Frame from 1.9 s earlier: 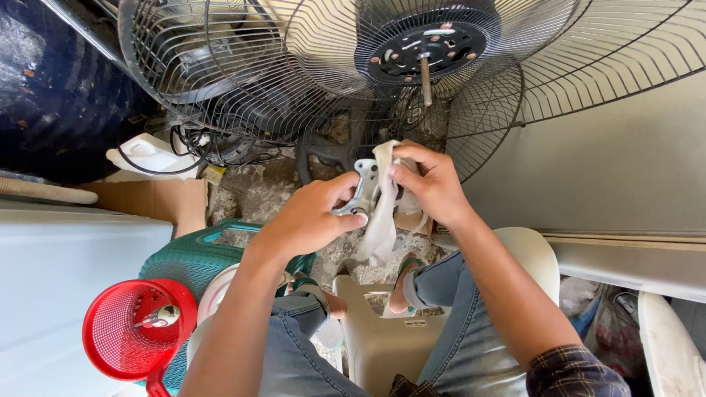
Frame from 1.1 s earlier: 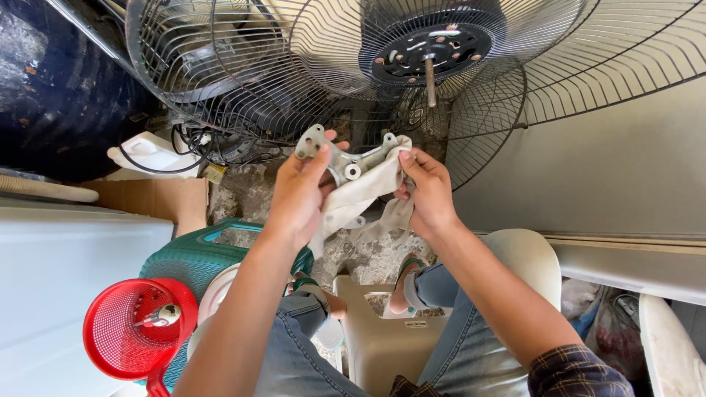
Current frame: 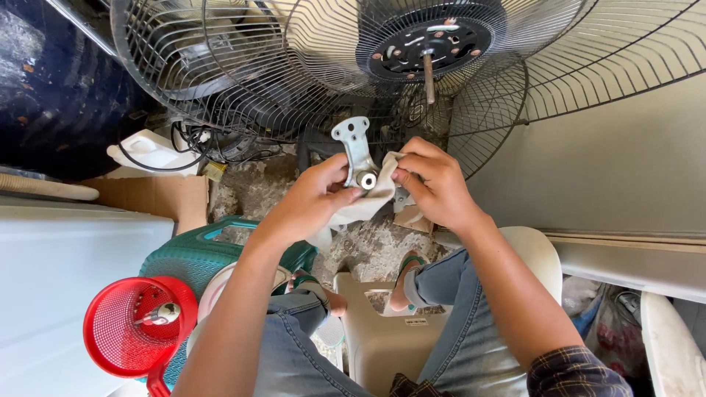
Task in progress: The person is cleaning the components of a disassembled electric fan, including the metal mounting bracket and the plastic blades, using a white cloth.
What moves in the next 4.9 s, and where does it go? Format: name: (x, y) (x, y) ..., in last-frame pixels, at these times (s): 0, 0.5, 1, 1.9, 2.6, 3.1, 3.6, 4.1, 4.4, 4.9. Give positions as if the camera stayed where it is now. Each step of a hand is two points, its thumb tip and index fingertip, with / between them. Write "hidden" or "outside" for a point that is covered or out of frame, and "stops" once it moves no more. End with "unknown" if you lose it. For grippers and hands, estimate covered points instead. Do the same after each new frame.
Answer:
three-armed metal fan bracket: (366, 180) (363, 186) (331, 165) (358, 192) (356, 197) (353, 192) (360, 187) (357, 186) (352, 185) (360, 206)
white cloth: (375, 196) (375, 192) (397, 194) (378, 176) (376, 181) (371, 176) (382, 160) (394, 149) (392, 162) (395, 161)
left hand: (358, 190)/(369, 157) (352, 191)/(351, 184) (310, 176)/(314, 156) (345, 201)/(353, 189) (341, 203)/(350, 194) (342, 194)/(344, 185) (368, 197)/(354, 181) (360, 193)/(349, 166) (357, 192)/(349, 166) (361, 217)/(356, 195)
right hand: (391, 168)/(397, 181) (384, 173)/(394, 183) (426, 194)/(440, 199) (388, 185)/(400, 201) (381, 193)/(396, 205) (383, 188)/(395, 203) (393, 179)/(391, 188) (391, 172)/(390, 176) (404, 174)/(406, 187) (404, 173)/(406, 190)

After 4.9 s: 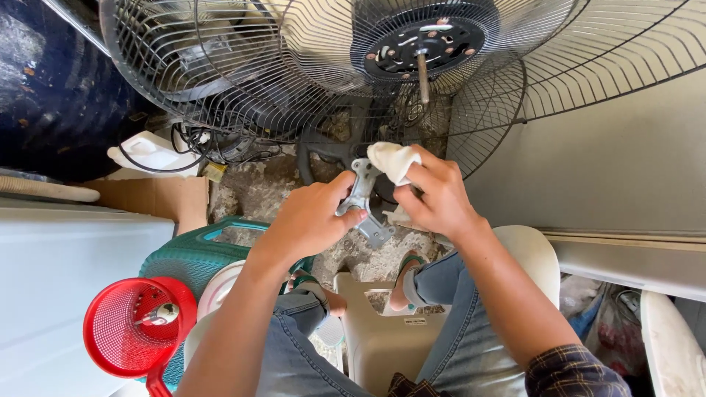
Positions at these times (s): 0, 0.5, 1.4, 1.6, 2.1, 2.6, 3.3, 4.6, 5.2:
three-armed metal fan bracket: (359, 206) (361, 219) (324, 169) (337, 186) (342, 200) (349, 200) (352, 205) stops
white cloth: (393, 161) (391, 178) (407, 163) (397, 171) (388, 207) (375, 203) (369, 212) (377, 211) (380, 206)
left hand: (359, 218)/(354, 196) (359, 232)/(364, 204) (337, 174)/(333, 148) (346, 198)/(349, 165) (349, 209)/(351, 190) (358, 208)/(353, 200) (361, 215)/(357, 207) (364, 213)/(364, 200) (355, 220)/(347, 176)
right hand: (402, 173)/(404, 190) (386, 185)/(398, 194) (407, 165)/(401, 163) (421, 154)/(404, 183) (377, 206)/(377, 215) (378, 210)/(369, 205) (362, 220)/(378, 227) (374, 209)/(378, 219) (372, 198)/(369, 199)

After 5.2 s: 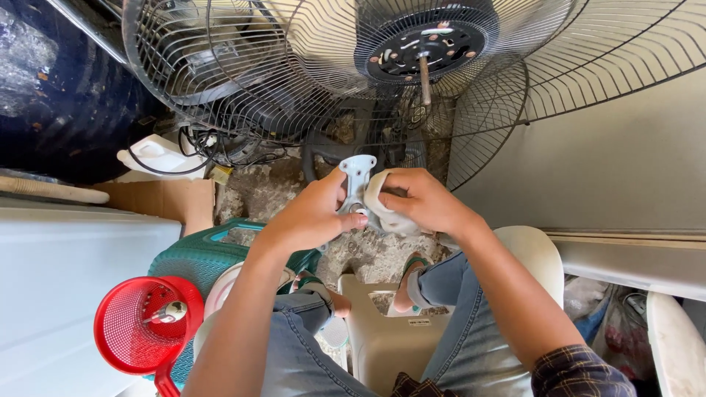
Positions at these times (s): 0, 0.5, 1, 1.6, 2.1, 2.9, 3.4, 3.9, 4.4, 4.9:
three-armed metal fan bracket: (359, 208) (365, 210) (372, 201) (371, 209) (369, 221) (364, 226) (364, 241) (363, 240) (364, 241) (366, 235)
white cloth: (383, 205) (387, 202) (385, 184) (389, 176) (393, 202) (401, 182) (404, 190) (393, 199) (402, 194) (394, 188)
left hand: (357, 219)/(350, 176) (375, 216)/(368, 160) (353, 205)/(363, 208) (352, 213)/(361, 215) (350, 222)/(355, 233) (345, 229)/(359, 227) (347, 237)/(359, 238) (346, 233)/(353, 235) (347, 241)/(356, 241) (350, 232)/(354, 233)
right hand: (374, 197)/(372, 199) (372, 199)/(369, 202) (373, 180)/(387, 173) (368, 193)/(399, 172) (370, 185)/(393, 185) (398, 158)/(396, 195) (399, 186)/(389, 198) (380, 194)/(389, 213) (385, 195)/(388, 205) (384, 181)/(388, 192)

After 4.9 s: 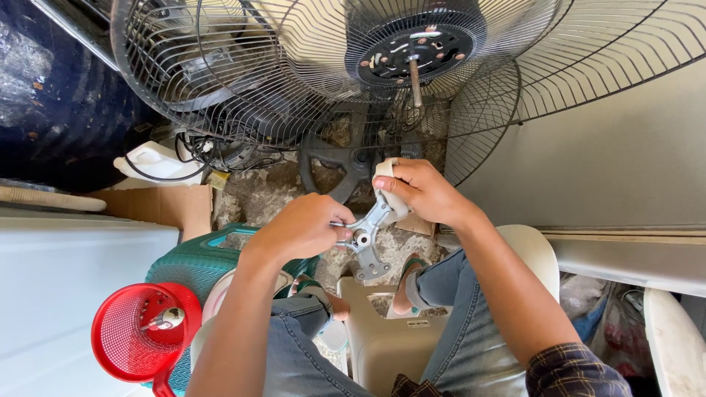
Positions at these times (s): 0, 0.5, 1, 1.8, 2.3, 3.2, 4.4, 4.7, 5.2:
three-armed metal fan bracket: (362, 237) (371, 203) (356, 186) (367, 210) (370, 214) (360, 216) (353, 224) stops
white cloth: (389, 190) (411, 178) (405, 182) (387, 170) (388, 172) (378, 176) (377, 194) (386, 189) (390, 186)
left hand: (346, 235)/(350, 235) (334, 200)/(330, 150) (371, 194)/(363, 171) (378, 221)/(378, 208) (381, 227)/(372, 220) (371, 230)/(363, 228) (358, 244)/(355, 227) (352, 230)/(345, 221) (349, 229)/(341, 222)
right hand: (379, 183)/(384, 194) (398, 153)/(404, 172) (404, 137)/(404, 164) (376, 178)/(375, 164) (376, 177)/(374, 176) (365, 188)/(365, 178) (369, 194)/(370, 194) (382, 178)/(380, 192) (387, 192)/(374, 187)

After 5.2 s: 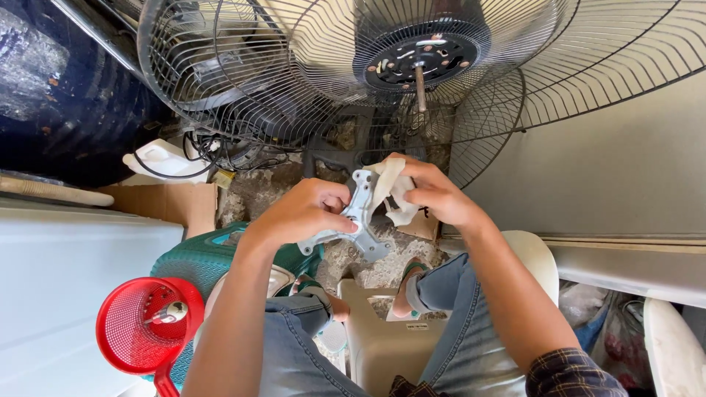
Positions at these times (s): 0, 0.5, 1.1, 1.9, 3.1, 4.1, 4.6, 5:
three-armed metal fan bracket: (353, 222) (349, 204) (373, 205) (369, 191) (359, 184) (347, 184) (359, 188) (353, 185)
white cloth: (393, 187) (391, 183) (381, 180) (388, 180) (378, 183) (375, 184) (404, 183) (386, 181)
left hand: (352, 229)/(344, 222) (346, 208)/(338, 204) (375, 208)/(355, 206) (349, 196)/(356, 183) (339, 186)/(343, 178) (333, 164)/(344, 178) (349, 202)/(358, 195) (348, 198)/(351, 185)
right hand: (390, 194)/(378, 189) (385, 183)/(386, 171) (371, 176)/(375, 184) (383, 167)/(382, 183) (371, 184)/(368, 183) (366, 187)/(376, 198) (403, 159)/(400, 161) (381, 185)/(395, 193)

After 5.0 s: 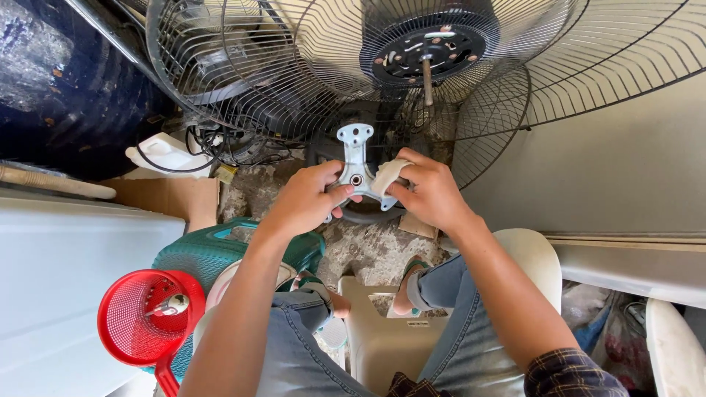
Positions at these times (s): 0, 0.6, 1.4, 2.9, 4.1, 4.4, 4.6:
three-armed metal fan bracket: (356, 180) (371, 199) (368, 209) (362, 198) (413, 264) (406, 251) (419, 254)
white cloth: (389, 176) (396, 169) (399, 177) (400, 182) (534, 262) (619, 361) (481, 305)
left hand: (351, 192)/(355, 180) (361, 211)/(367, 199) (353, 218)/(368, 192) (307, 151)/(316, 163) (411, 273)/(422, 247) (407, 252)/(413, 234) (418, 258)/(413, 240)
right hand: (385, 180)/(398, 189) (378, 171)/(389, 171) (396, 164)/(397, 179) (400, 160)/(399, 172) (596, 278)/(601, 251) outside (481, 322)/(491, 319)

